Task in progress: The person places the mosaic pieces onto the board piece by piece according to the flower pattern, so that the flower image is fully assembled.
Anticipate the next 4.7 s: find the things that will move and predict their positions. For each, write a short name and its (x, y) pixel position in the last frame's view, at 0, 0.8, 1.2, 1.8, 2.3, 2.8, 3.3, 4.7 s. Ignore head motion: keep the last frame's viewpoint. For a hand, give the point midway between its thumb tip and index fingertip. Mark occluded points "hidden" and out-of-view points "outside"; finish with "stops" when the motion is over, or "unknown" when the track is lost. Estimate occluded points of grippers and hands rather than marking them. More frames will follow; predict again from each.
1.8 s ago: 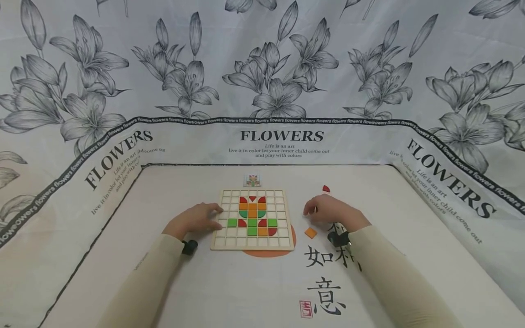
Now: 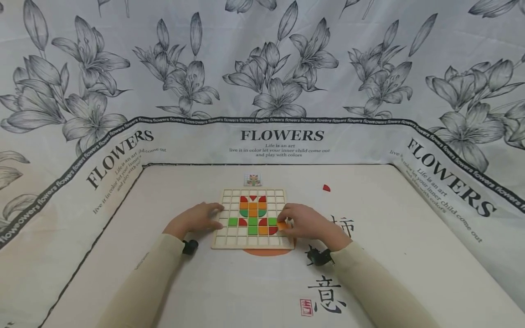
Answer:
orange square mosaic tile: (282, 226) (253, 226) (244, 230) stops
right hand: (288, 227) (257, 229) (250, 231) (249, 231) (252, 231) (280, 206) (306, 187) (336, 192)

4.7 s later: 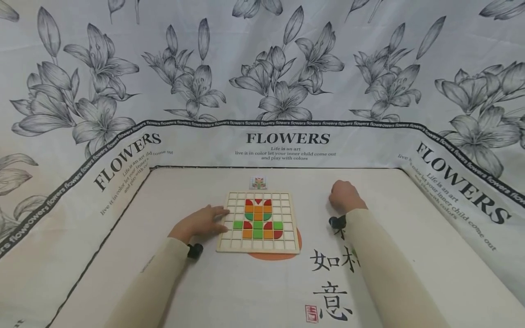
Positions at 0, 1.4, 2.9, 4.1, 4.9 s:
red quarter-circle mosaic tile: hidden (321, 199) (264, 217) hidden hidden
right hand: (342, 196) (328, 201) (270, 219) (243, 233) (238, 238)

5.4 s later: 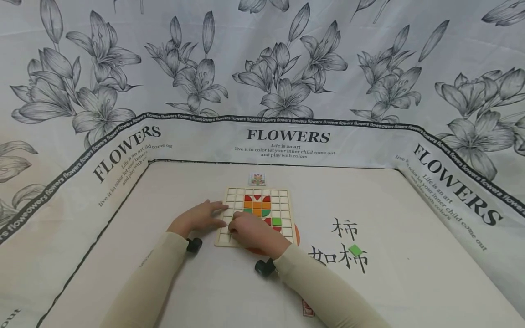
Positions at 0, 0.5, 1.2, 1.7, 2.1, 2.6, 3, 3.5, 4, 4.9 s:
right hand: (238, 233) (240, 231) (241, 234) (242, 234) (241, 232) (241, 230) (242, 230) (271, 226) (315, 226) (362, 252)

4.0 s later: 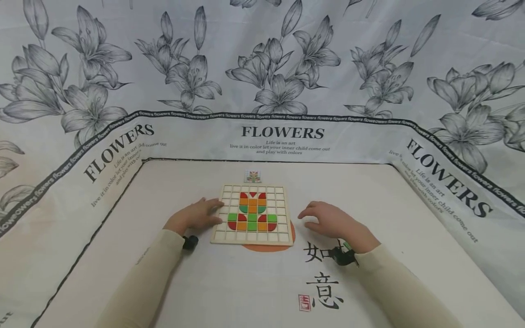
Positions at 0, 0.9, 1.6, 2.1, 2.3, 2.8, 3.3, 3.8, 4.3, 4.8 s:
green square mosaic tile: (348, 246) (351, 244) (343, 243) (313, 241) (300, 239) (275, 234) (259, 236) (253, 237) stops
right hand: (310, 222) (357, 246) (349, 244) (318, 242) (305, 239) (281, 236) (265, 237) (260, 240) (258, 238) (257, 237)

